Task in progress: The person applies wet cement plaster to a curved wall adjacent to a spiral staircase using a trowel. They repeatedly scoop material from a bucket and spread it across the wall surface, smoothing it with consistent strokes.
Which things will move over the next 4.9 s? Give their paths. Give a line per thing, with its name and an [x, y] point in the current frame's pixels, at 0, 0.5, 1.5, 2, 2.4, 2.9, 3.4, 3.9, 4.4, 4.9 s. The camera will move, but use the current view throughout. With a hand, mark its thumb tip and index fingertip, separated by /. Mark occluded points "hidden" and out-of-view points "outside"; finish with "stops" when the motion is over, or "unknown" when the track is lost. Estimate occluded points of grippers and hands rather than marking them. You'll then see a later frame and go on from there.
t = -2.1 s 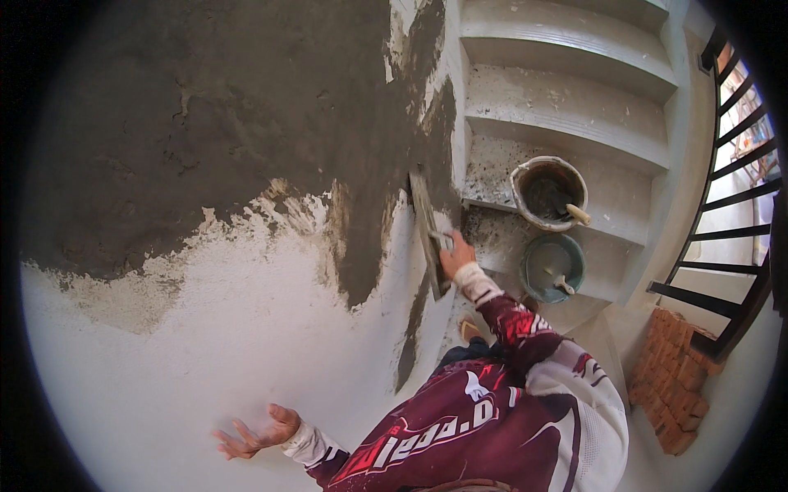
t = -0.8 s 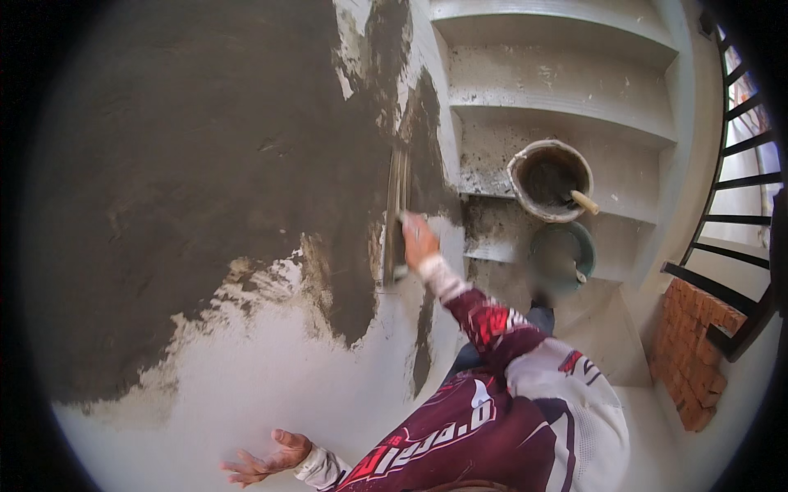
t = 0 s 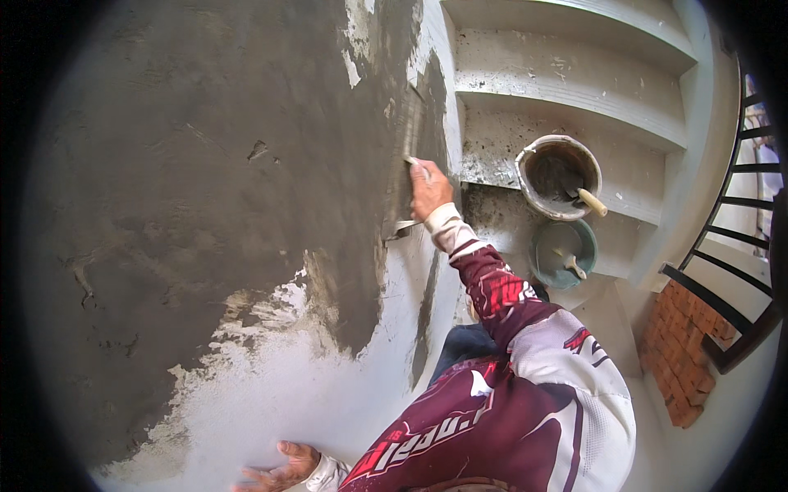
long plastering trowel: [403, 164] [413, 211] [562, 262] [537, 265] [398, 228] [412, 186] [394, 211] [390, 261] [402, 251] [396, 230]
right hand: [414, 183]/[413, 175] [431, 227]/[435, 214] [569, 261]/[570, 262] [554, 282]/[559, 265] [414, 242]/[417, 225] [418, 205]/[420, 191] [410, 232]/[410, 211] [405, 269]/[403, 247] [413, 260]/[412, 239] [410, 248]/[410, 226]

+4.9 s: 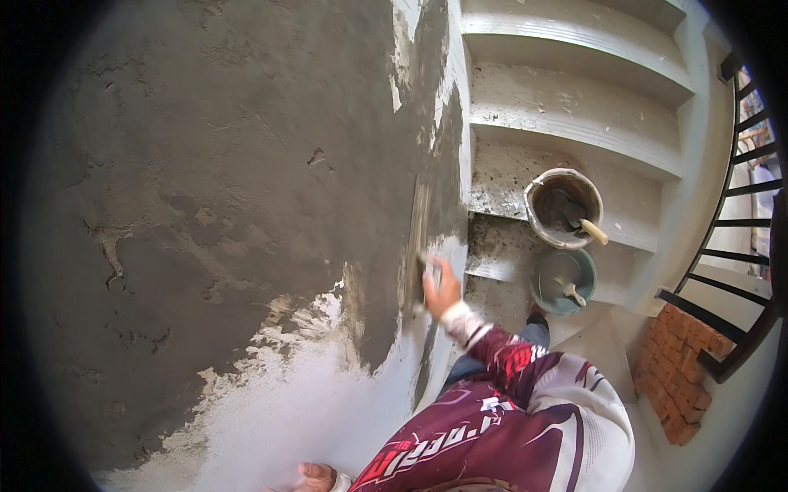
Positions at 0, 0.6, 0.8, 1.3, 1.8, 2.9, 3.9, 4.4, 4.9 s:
long plastering trowel: [417, 250] [422, 170] [416, 200] [412, 198] [414, 218] [425, 161] [419, 254] [421, 249] [425, 235]
right hand: [430, 268]/[431, 247] [439, 190]/[439, 171] [433, 221]/[435, 202] [430, 216]/[433, 192] [429, 235]/[431, 211] [440, 194]/[443, 175] [431, 263]/[435, 244] [432, 264]/[438, 246] [437, 252]/[441, 234]

